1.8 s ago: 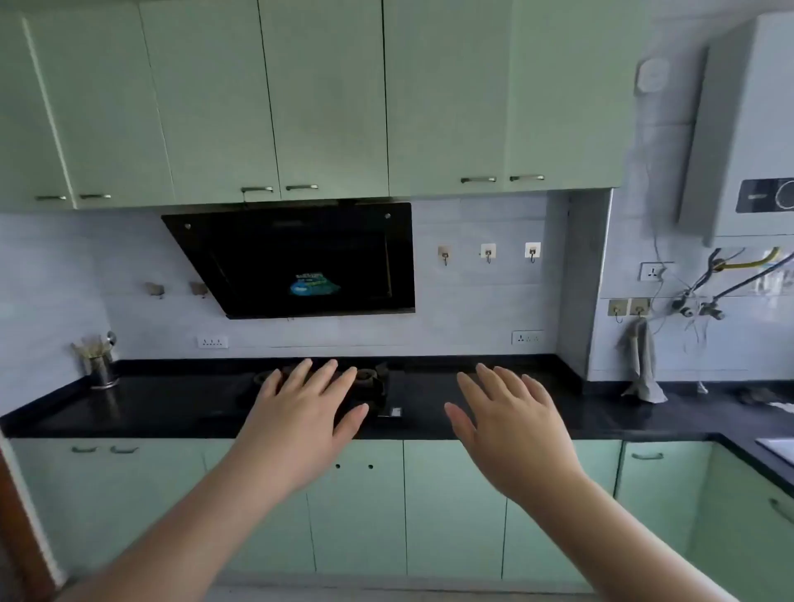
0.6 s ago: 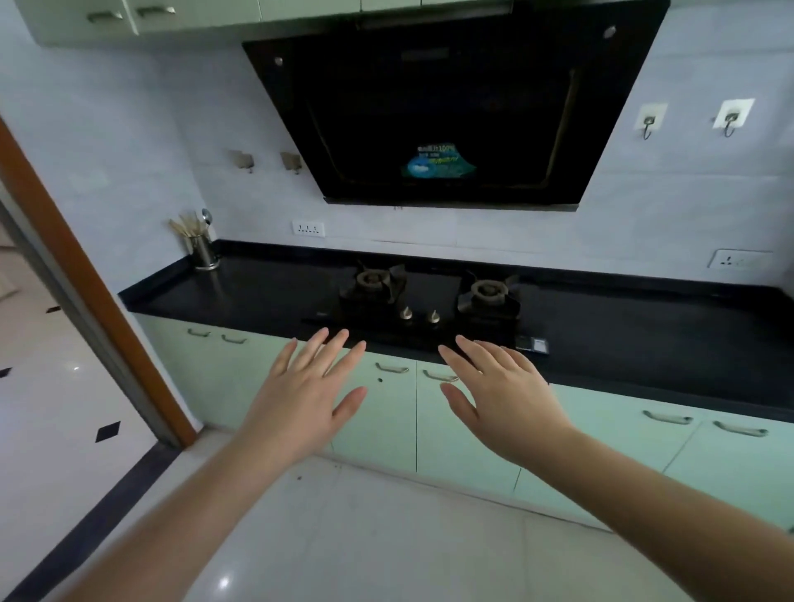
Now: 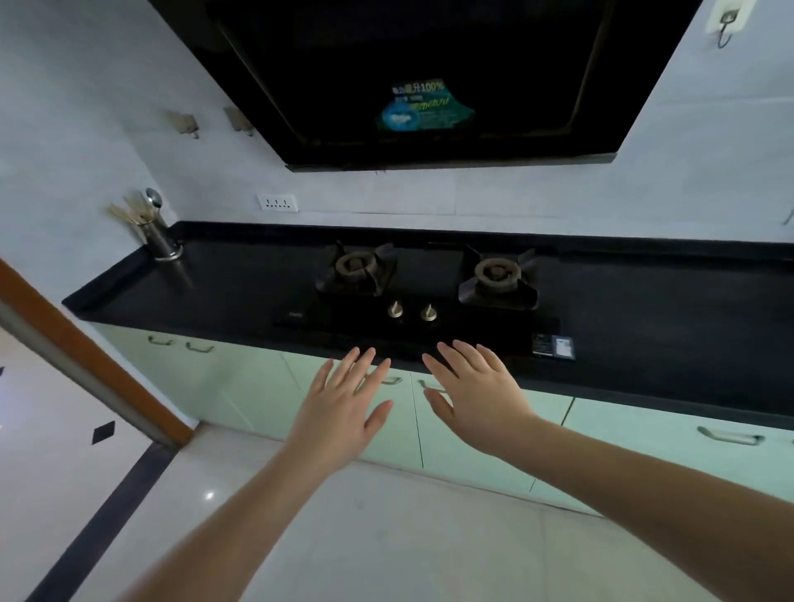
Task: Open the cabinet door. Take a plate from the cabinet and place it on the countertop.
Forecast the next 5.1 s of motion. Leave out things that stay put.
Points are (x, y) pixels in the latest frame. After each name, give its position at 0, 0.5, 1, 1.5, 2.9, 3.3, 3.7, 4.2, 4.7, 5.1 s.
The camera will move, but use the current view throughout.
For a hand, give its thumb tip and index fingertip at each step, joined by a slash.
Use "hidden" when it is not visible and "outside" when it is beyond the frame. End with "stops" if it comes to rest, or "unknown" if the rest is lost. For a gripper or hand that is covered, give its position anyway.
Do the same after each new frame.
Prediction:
light green cabinet door: (370, 420) (370, 420) (370, 420) (370, 420) (321, 432) (316, 429) (315, 432) (302, 442) (270, 437) (270, 431)
light green cabinet door: (478, 447) (478, 447) (478, 447) (478, 447) (505, 476) (528, 487) (558, 500) (570, 507) stops
left hand: (390, 398)/(385, 357) (359, 384)/(362, 363) (367, 391)/(372, 375) (393, 396)/(392, 374) (327, 451)/(311, 454) (327, 467)/(321, 475) (323, 479)/(322, 463) (273, 499)/(273, 478) (193, 500)/(201, 469) (208, 482)/(218, 456)
right hand: (426, 389)/(426, 348) (403, 389)/(415, 379) (401, 397)/(412, 378) (412, 395)/(426, 381) (429, 463)/(466, 469) (464, 515)/(479, 498) (478, 534)/(505, 532) (376, 485)/(394, 455) (273, 469)/(294, 440) (256, 455)/(280, 428)

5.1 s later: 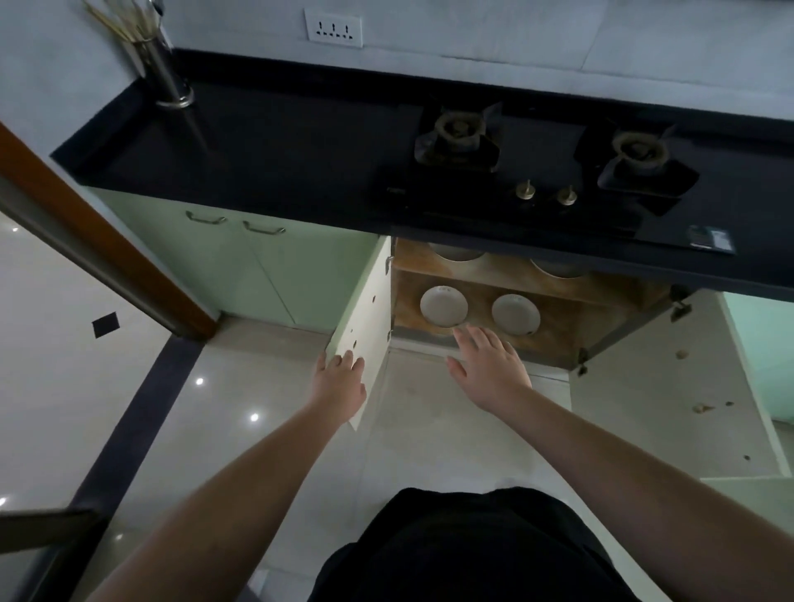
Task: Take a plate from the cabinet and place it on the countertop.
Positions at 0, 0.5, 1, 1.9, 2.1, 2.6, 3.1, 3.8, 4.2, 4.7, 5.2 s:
light green cabinet door: (363, 325) (371, 297) stops
white "Life" plate with cat pattern: (457, 252) (457, 252) (457, 252) (457, 252) (457, 252) (457, 252) (457, 252) (459, 252) (461, 264) (461, 277) (454, 291)
left hand: (362, 380)/(359, 353) (432, 323)/(425, 297) (454, 291)/(442, 274) (445, 287)/(439, 272) (444, 285)/(438, 274) (446, 282)/(438, 275) (444, 275)/(439, 272) (416, 239)/(422, 243) (416, 245)/(422, 253) (419, 258)/(425, 263) (406, 274)/(416, 275)
right hand: (447, 353)/(456, 324) (477, 320)/(493, 290) (491, 290)/(500, 268) (465, 290)/(471, 273) (461, 289)/(466, 275) (460, 290)/(467, 275) (474, 265)/(478, 259) (495, 248)/(493, 243) (502, 245)/(495, 247) (508, 258)/(489, 266) (501, 275)/(483, 277)

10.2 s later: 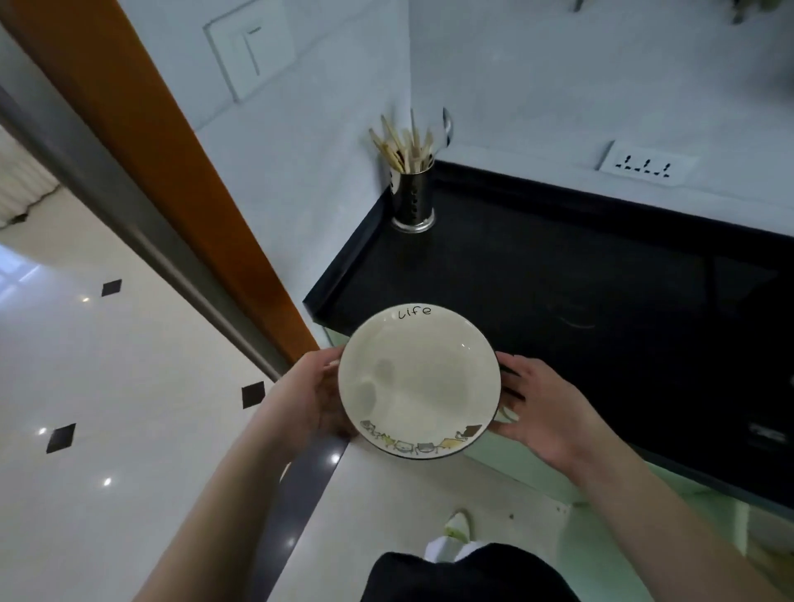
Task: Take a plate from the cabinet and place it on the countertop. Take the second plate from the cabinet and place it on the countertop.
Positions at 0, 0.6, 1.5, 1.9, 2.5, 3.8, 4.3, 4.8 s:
white "Life" plate with cat pattern: (419, 381) (424, 310) (430, 288) (431, 286) (437, 277) stops
left hand: (363, 358)/(366, 370) (370, 274)/(380, 279) (390, 252)/(397, 258) (389, 252)/(397, 258) (382, 249)/(385, 253) (389, 279)/(394, 264) (458, 370)/(483, 339) outside
right hand: (506, 365)/(487, 358) (478, 294)/(472, 297) (478, 278)/(473, 284) (480, 272)/(478, 280) (487, 276)/(487, 278) (419, 302)/(438, 286) (491, 428)/(538, 407) outside

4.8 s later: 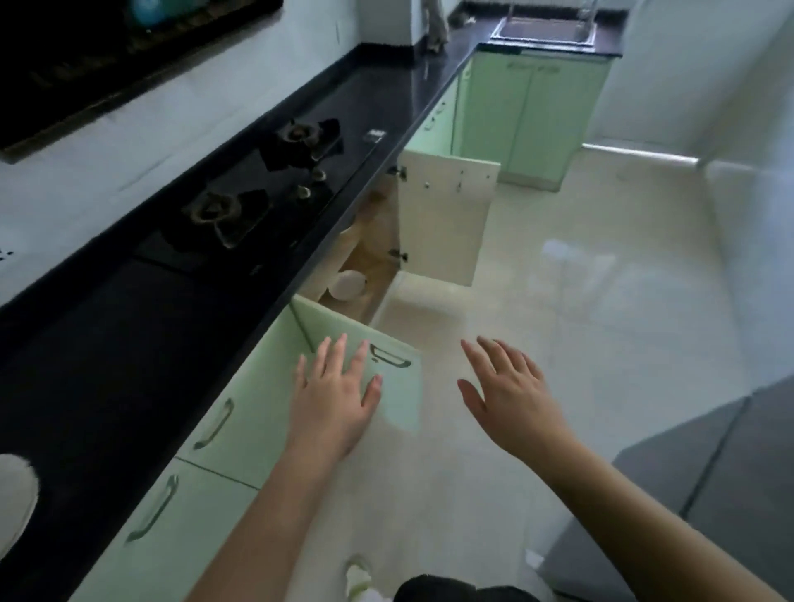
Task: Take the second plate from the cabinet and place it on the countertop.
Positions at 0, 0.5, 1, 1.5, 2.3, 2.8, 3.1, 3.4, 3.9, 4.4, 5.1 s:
left hand: (376, 371)/(362, 339) (488, 307)/(476, 277) (548, 249)/(545, 226) (590, 199)/(582, 180) (473, 137)/(457, 131) (455, 135)/(432, 131) (447, 140)/(421, 142) (431, 161)/(406, 159) (409, 178)/(387, 175) (391, 223)/(374, 221) (359, 257)/(344, 254)
right hand: (462, 377)/(467, 336) (538, 321)/(548, 292) (601, 271)/(616, 252) (648, 213)/(656, 201) (518, 126)/(513, 120) (491, 108)/(478, 105) (471, 110)/(454, 111) (448, 130)/(432, 125) (430, 157)/(416, 155) (396, 200)/(384, 199) (365, 242)/(354, 239)

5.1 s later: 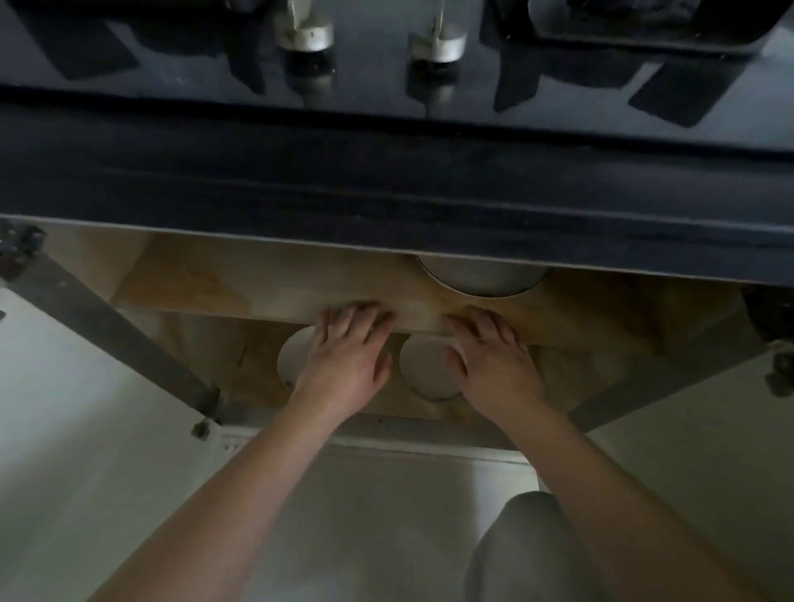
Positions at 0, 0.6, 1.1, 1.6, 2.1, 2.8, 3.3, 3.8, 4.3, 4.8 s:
white "Life" plate with cat pattern: (481, 273) (481, 273) (481, 273) (481, 273) (482, 281) (465, 307) (454, 335) (427, 376) (346, 381) outside
left hand: (388, 355)/(388, 315) (395, 351)/(391, 317) (393, 346)/(392, 318) (399, 348)/(399, 312) (397, 312)/(394, 304) (366, 247)/(384, 266) (347, 274)/(372, 288) (298, 316)/(342, 321) (214, 354)/(267, 344) outside/(48, 537)
right hand: (450, 352)/(449, 320) (440, 350)/(447, 315) (440, 355)/(447, 313) (542, 283)/(536, 299) (519, 287)/(526, 277) (564, 281)/(539, 279) (557, 298)/(523, 304) (536, 323)/(507, 331) (449, 344)/(430, 338) (438, 464)/(402, 454)

